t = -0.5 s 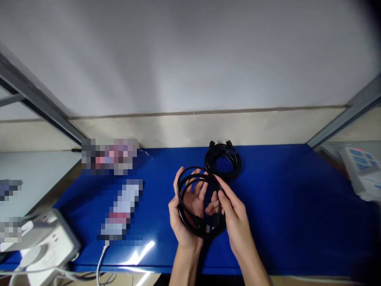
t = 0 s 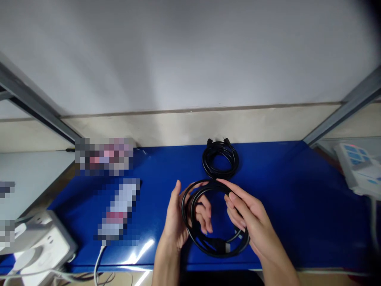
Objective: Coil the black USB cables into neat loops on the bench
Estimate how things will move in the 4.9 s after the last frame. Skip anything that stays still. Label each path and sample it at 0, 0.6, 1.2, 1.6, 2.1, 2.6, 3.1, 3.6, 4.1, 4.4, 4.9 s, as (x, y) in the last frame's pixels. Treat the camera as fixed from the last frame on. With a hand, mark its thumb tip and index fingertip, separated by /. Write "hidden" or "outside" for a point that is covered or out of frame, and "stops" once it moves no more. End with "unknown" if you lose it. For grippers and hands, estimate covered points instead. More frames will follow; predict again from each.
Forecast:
black USB cable: (215, 218) (213, 204) (202, 189) (211, 198) (212, 199) (217, 205) (214, 202) (214, 201) (217, 203) (216, 201) (216, 200)
left hand: (183, 179)/(210, 184) (192, 184)/(197, 197) (176, 184)/(186, 196) (187, 180)/(198, 195) (188, 186)/(191, 197) (194, 181)/(203, 192) (188, 181)/(190, 203) (191, 182)/(196, 198) (191, 179)/(201, 199) (188, 179)/(193, 200) (193, 178)/(201, 182)
right hand: (228, 191)/(219, 179) (233, 186)/(223, 176) (226, 188)/(216, 184) (229, 185)/(220, 183) (235, 184)/(241, 211) (232, 184)/(223, 188) (235, 182)/(226, 191) (232, 182)/(228, 195) (237, 181)/(239, 208) (244, 182)/(232, 199) (239, 183)/(233, 187)

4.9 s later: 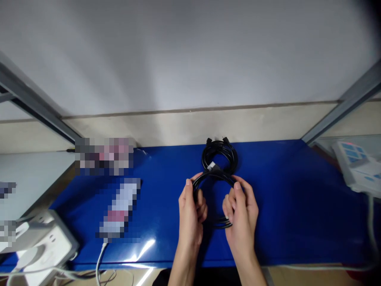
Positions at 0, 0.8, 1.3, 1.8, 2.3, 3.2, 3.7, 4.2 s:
black USB cable: (215, 198) (218, 198) (214, 198) (214, 198) (213, 198) (211, 197) (211, 199) (203, 201)
left hand: (192, 177)/(200, 181) (202, 180)/(197, 197) (196, 179)/(195, 186) (196, 180)/(193, 191) (196, 179)/(193, 179) (190, 181)/(189, 178) (192, 180)/(191, 179) (191, 182)/(190, 181)
right hand: (238, 181)/(232, 185) (235, 180)/(230, 188) (235, 180)/(228, 198) (226, 185)/(226, 179) (230, 182)/(224, 179) (229, 186)/(226, 177) (228, 186)/(223, 183) (219, 187)/(214, 181)

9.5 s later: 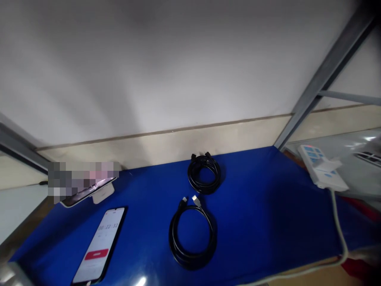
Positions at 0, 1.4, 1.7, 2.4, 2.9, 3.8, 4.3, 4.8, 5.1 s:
black USB cable: (204, 172) (204, 172) (204, 172) (204, 172) (204, 172) (179, 193) (166, 198) (192, 208) (194, 205)

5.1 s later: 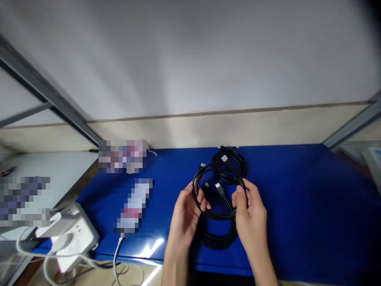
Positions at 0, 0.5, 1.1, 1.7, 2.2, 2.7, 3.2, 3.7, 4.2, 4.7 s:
black USB cable: (219, 190) (221, 197) (220, 209) (197, 189) (197, 193) (210, 201) (227, 203) (231, 206) (235, 215) (229, 208)
left hand: (196, 184)/(200, 187) (193, 183)/(200, 191) (190, 186)/(194, 193) (176, 182)/(185, 181) (187, 185)/(189, 174) (159, 189)/(178, 204) (165, 198)/(177, 203) (153, 205)/(166, 229) (157, 191)/(178, 185) (152, 187)/(179, 178)
right hand: (239, 188)/(236, 183) (246, 184)/(232, 193) (246, 213)/(246, 228) (223, 197)/(245, 169) (220, 203)/(214, 209) (266, 209)/(251, 214) (327, 233)/(294, 215) unknown

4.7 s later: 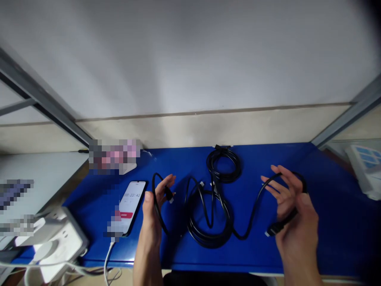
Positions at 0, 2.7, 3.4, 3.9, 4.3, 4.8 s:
black USB cable: (223, 207) (226, 204) (208, 206) (212, 207) (230, 210) (227, 209)
left hand: (144, 187)/(173, 178) (124, 193)/(151, 175) (154, 193)/(178, 176) (194, 197)/(209, 176) (209, 199)/(203, 176) (223, 218)/(218, 178)

